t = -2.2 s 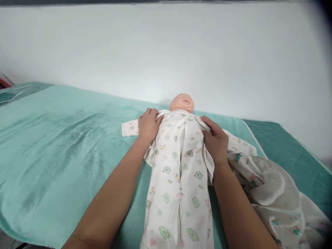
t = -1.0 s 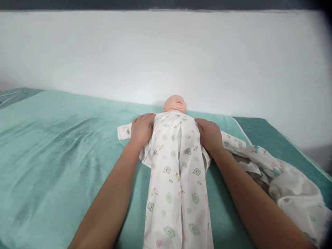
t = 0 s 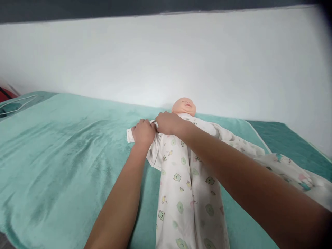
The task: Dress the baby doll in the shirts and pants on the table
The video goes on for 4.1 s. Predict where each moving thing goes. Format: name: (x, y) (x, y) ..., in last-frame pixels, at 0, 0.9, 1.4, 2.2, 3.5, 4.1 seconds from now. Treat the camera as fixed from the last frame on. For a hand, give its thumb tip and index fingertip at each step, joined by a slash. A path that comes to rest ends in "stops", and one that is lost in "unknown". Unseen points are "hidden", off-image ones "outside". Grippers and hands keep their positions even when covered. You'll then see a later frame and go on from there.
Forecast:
baby doll: (183, 142) (203, 142) (192, 143) (189, 138) (174, 134) (169, 133)
white shirt with pale animal print: (155, 151) (166, 147) (162, 152) (222, 157) (219, 156) (220, 155)
left hand: (150, 123)/(151, 127) (142, 127)/(144, 124) (156, 130)/(154, 124) (163, 132)/(169, 122) (213, 139)/(214, 136) (204, 125)/(207, 121)
right hand: (158, 128)/(159, 128) (175, 118)/(171, 114) (162, 123)/(159, 120) (227, 135)/(222, 124) (228, 136)/(222, 131) (237, 135)/(238, 127)

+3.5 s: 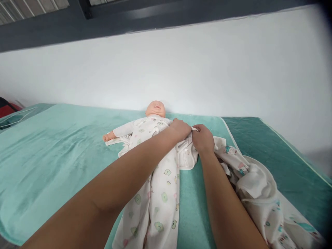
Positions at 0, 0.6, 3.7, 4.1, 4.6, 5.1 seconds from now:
baby doll: (151, 133) (142, 131) (149, 137) stops
white pants with green animal print: (156, 190) (156, 190) (134, 175) (140, 181) (141, 187) (141, 188)
white shirt with pale animal print: (187, 151) (183, 148) (177, 152) stops
left hand: (182, 135)/(185, 133) (169, 123)/(173, 119) (134, 124)/(132, 129) (137, 129)/(136, 131) (139, 131)/(134, 138) (131, 129)/(124, 140)
right hand: (195, 132)/(191, 127) (199, 130)/(200, 122) unknown

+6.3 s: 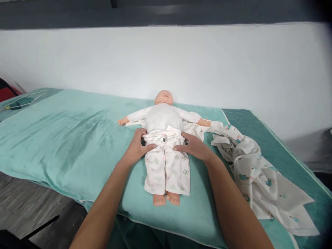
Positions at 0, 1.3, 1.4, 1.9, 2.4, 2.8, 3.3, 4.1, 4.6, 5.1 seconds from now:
white pants with green animal print: (167, 160) (165, 154) (165, 153) (164, 151) (164, 154) (165, 153) (167, 152) (168, 171) (159, 189) (158, 162)
left hand: (154, 143)/(147, 135) (149, 137)/(145, 139) (147, 136)/(145, 138) (149, 137)/(145, 134) (152, 151)/(145, 155) (155, 179)/(150, 146) (158, 185)/(155, 155) (150, 194)/(151, 169) outside/(111, 243) unknown
right hand: (174, 146)/(179, 142) (169, 149)/(176, 148) (169, 146)/(177, 149) (172, 145)/(177, 148) (176, 156)/(182, 163) (170, 189)/(173, 155) (162, 185)/(174, 165) (168, 198)/(173, 192) (158, 224)/(175, 223) unknown

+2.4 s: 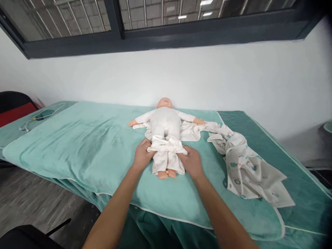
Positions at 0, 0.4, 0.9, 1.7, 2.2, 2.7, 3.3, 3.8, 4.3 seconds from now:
white pants with green animal print: (167, 154) (168, 153) (170, 152) (171, 168) (164, 181) (162, 154) (183, 156) (179, 150) (158, 135)
left hand: (157, 147)/(151, 151) (160, 168)/(155, 143) (163, 175)/(159, 149) (157, 178)/(156, 160) (121, 215)/(134, 197) (117, 149)/(121, 147) (142, 140)/(125, 145) (139, 107)/(130, 116) (129, 102)/(130, 81)
right hand: (176, 150)/(182, 156) (173, 175)/(174, 150) (166, 173)/(175, 158) (171, 179)/(175, 177) (163, 181)/(175, 185) (147, 122)/(170, 127) (187, 103)/(210, 116) (184, 135)/(196, 132) (129, 102)/(141, 90)

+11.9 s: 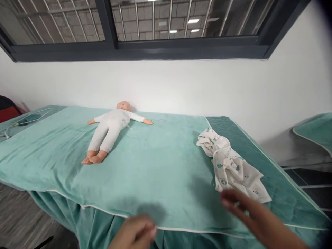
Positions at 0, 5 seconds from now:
right hand: (223, 202)/(217, 202) (174, 162)/(173, 150)

